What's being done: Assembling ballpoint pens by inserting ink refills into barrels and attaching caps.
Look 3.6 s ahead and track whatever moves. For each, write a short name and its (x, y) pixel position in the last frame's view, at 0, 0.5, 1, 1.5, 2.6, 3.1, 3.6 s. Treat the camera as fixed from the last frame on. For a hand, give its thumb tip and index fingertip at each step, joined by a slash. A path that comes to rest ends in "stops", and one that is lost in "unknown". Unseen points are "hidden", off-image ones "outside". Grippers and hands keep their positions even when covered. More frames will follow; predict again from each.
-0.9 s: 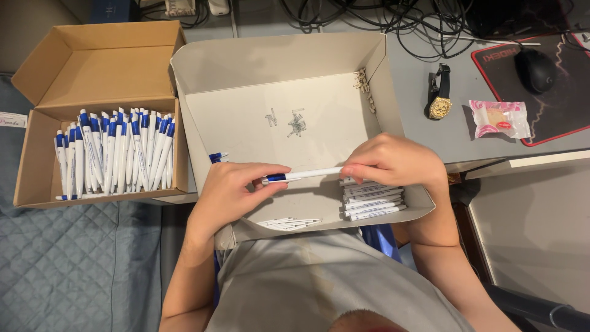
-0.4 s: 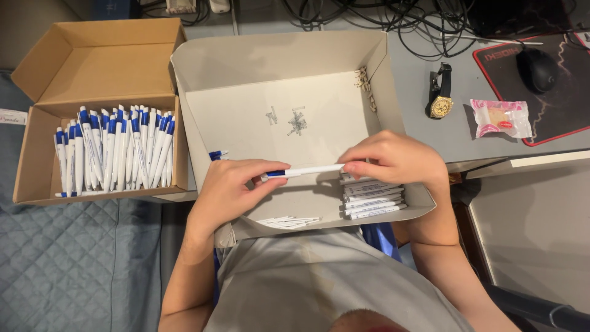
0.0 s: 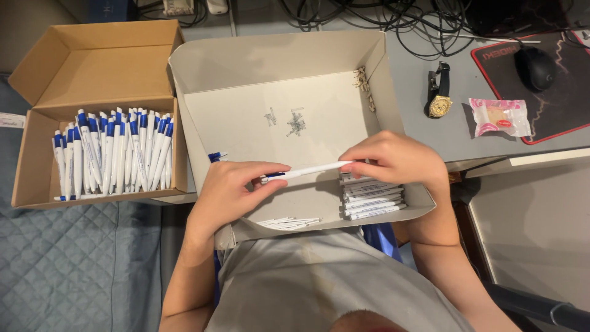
right hand: (347, 166)/(344, 173) (343, 168)/(363, 183) (346, 169)/(343, 172) (347, 162)/(342, 169) (346, 169)/(342, 170) (344, 169)/(361, 182) (342, 169)/(366, 184)

